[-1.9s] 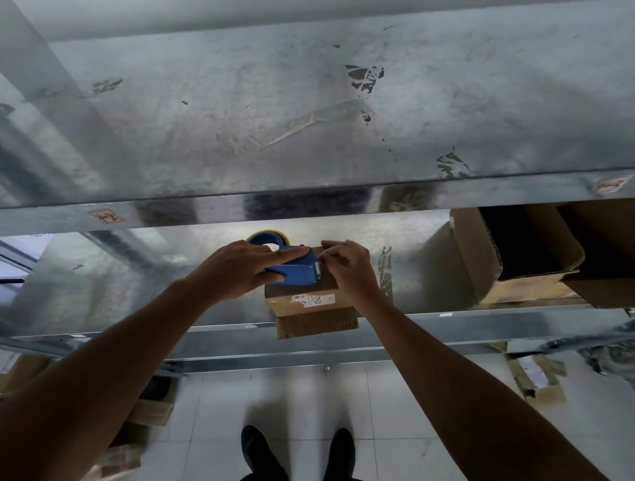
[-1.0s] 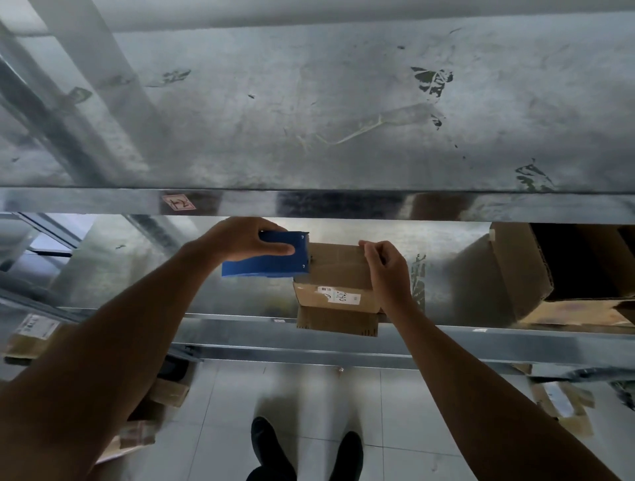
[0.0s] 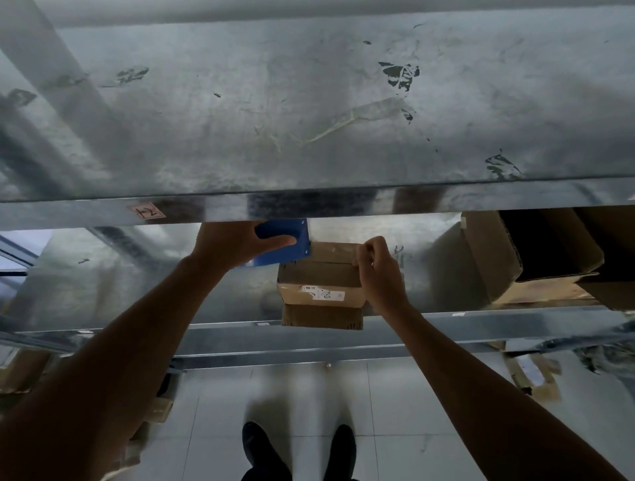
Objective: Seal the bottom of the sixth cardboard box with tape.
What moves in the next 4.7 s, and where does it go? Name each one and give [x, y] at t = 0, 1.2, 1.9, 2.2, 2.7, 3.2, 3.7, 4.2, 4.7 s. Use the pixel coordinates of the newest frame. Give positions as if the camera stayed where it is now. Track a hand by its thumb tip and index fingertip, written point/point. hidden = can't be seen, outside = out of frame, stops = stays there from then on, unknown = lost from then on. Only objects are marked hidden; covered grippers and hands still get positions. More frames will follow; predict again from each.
blue tape dispenser with yellow roll: [273, 243] [283, 257] [287, 257] [269, 254] [236, 263] [240, 267] [232, 272] [239, 274] [243, 268]
left hand: [291, 238]/[264, 226] [290, 267]/[290, 230] [298, 266]/[296, 229] [283, 249]/[284, 220] [257, 263]/[261, 233] [259, 260]/[261, 247] [244, 265]/[251, 250] [259, 263]/[253, 253] [256, 259]/[244, 235]
right hand: [361, 245]/[362, 253] [372, 263]/[363, 278] [319, 277]/[329, 248] [317, 284]/[325, 245] [314, 287]/[322, 246] [287, 290]/[298, 247] [294, 294]/[297, 249] [295, 293]/[297, 250] [273, 277]/[301, 249]

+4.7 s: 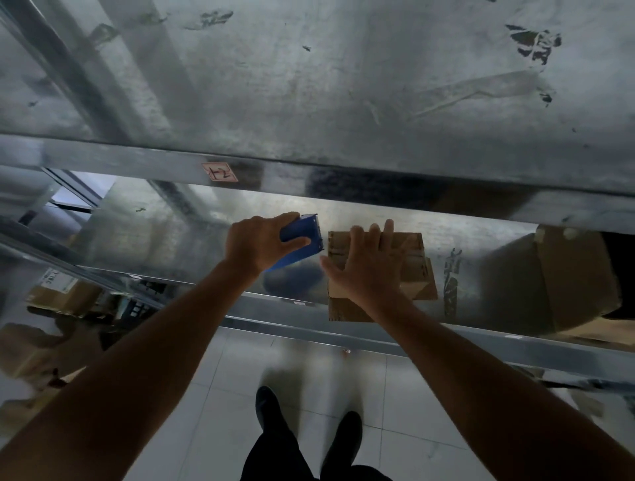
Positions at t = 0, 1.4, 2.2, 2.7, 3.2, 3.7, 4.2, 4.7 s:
blue tape dispenser with yellow roll: [292, 243] [334, 257] [334, 258] [334, 256] [309, 262] [316, 258] [309, 254] [309, 258]
small cardboard box with white label: [376, 271] [400, 255] [400, 255] [400, 255] [400, 255] [400, 255] [394, 252] [393, 252]
left hand: [306, 236]/[297, 209] [340, 260]/[338, 220] [337, 259]/[332, 220] [338, 257]/[337, 217] [326, 261]/[331, 227] [339, 256]/[339, 226] [333, 255]/[333, 226] [333, 257]/[336, 227]
right hand: [321, 259]/[353, 234] [377, 259]/[366, 256] [371, 264]/[373, 262] [403, 244]/[401, 251] [416, 266]/[419, 280] [420, 267]/[416, 279] [396, 274]/[388, 248] [390, 279]/[382, 242]

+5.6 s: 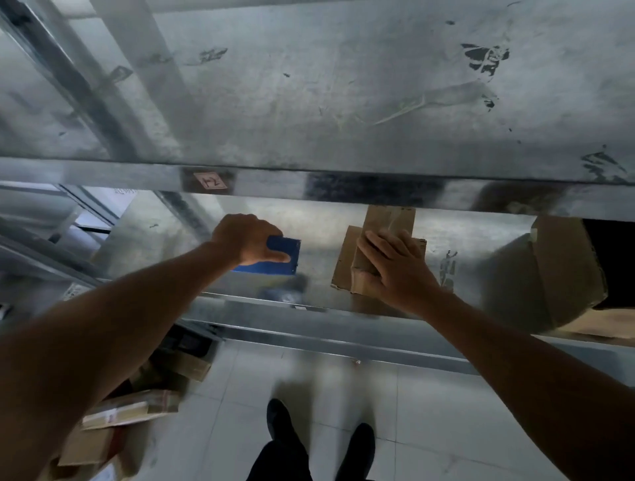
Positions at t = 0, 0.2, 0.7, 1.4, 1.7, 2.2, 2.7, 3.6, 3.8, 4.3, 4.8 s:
blue tape dispenser with yellow roll: [270, 256] [298, 255] [304, 259] [293, 252] [288, 252] [287, 258] [305, 263] [325, 261] [292, 265] [306, 272] [305, 274]
small cardboard box with white label: [382, 253] [383, 257] [366, 267] [375, 271] [380, 273] [384, 260] stops
left hand: [288, 257]/[274, 244] [318, 252]/[306, 231] [322, 249]/[306, 239] [308, 241]/[293, 233] [304, 242]/[289, 226] [303, 254]/[292, 220] [315, 267]/[313, 220] [332, 261]/[328, 225] [304, 264]/[303, 231] [329, 271]/[321, 248] [329, 273]/[321, 251]
right hand: [364, 274]/[365, 241] [349, 269]/[363, 249] [373, 288]/[351, 257] [370, 271]/[365, 235] [336, 282]/[357, 247] [371, 278]/[363, 240] [375, 263]/[366, 254] [365, 243]/[368, 253] [406, 253]/[405, 268] [414, 280]/[413, 293] [407, 279]/[407, 292]

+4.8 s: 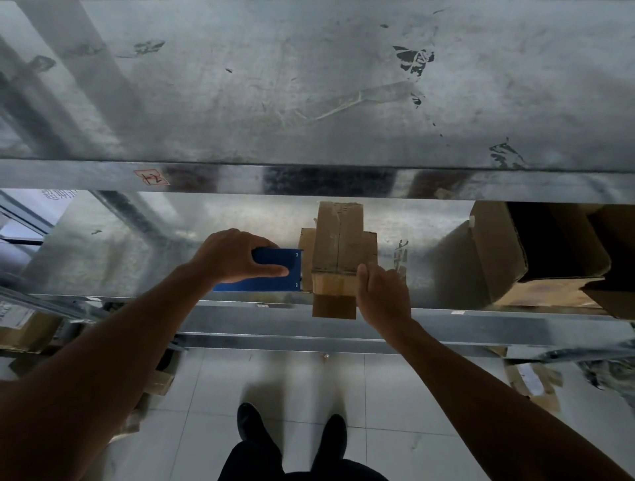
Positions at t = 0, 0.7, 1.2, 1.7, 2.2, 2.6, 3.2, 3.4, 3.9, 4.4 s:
blue tape dispenser with yellow roll: [263, 271] [261, 270] [238, 264] [262, 263] [268, 255] [247, 253] [255, 255] [245, 254] [168, 254] [152, 245]
small cardboard box with white label: [337, 257] [338, 256] [335, 256] [335, 256] [330, 253] [335, 257] [334, 256] [335, 256] [275, 253] [233, 257]
left hand: [285, 267]/[278, 247] [282, 265]/[275, 246] [261, 254]/[257, 239] [284, 259]/[268, 241] [287, 253]/[261, 238] [255, 251]/[234, 237] [262, 256]/[239, 238] [248, 254]/[228, 234] [172, 252]/[155, 228] [165, 245]/[153, 239]
right hand: [362, 268]/[364, 281] [325, 275]/[319, 245] [310, 272]/[316, 238] [308, 270]/[315, 239] [298, 269]/[306, 243] [304, 268]/[318, 230] [306, 260]/[317, 235] [307, 255]/[318, 234] [254, 264]/[264, 234] [217, 271]/[231, 244]

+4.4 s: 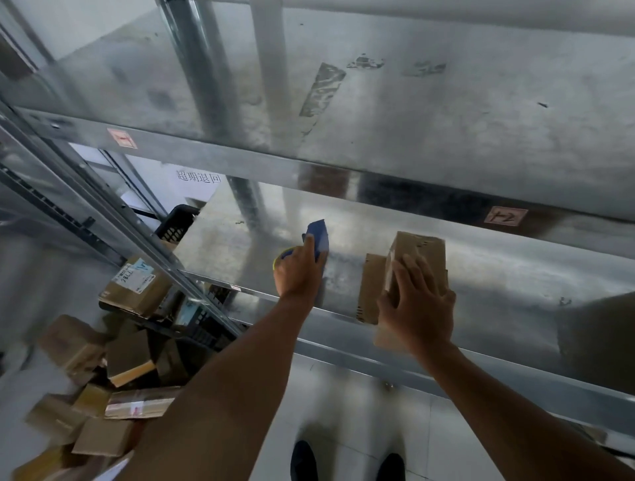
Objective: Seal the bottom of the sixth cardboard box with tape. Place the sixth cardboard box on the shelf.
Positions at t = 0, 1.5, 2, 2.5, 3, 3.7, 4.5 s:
small cardboard box with white label: [411, 285] [408, 317] [460, 415] outside outside outside outside
left hand: [323, 253]/[309, 244] [356, 297]/[369, 304] [461, 472]/[392, 369] outside/[336, 458] outside outside/[337, 438] outside/[290, 462]
right hand: [385, 294]/[398, 267] [454, 318]/[446, 289] [541, 450]/[517, 408] outside outside outside outside

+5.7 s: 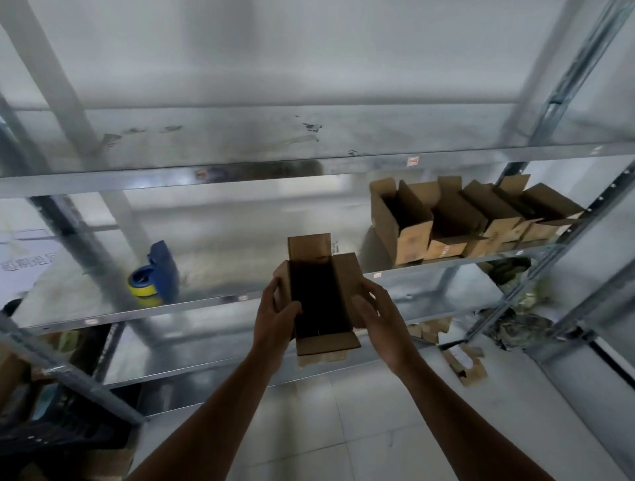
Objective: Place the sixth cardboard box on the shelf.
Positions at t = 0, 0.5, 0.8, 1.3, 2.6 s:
small cardboard box with white label: [319, 298] [347, 251] [355, 229] [360, 228] [374, 227]
left hand: [301, 306]/[282, 278] [335, 252]/[322, 237] [347, 229]/[331, 218] [351, 231]/[337, 218] [368, 226]/[355, 214]
right hand: [349, 297]/[355, 282] [403, 244]/[408, 236] [397, 227]/[404, 212] [400, 218]/[401, 226] [399, 223]/[401, 220]

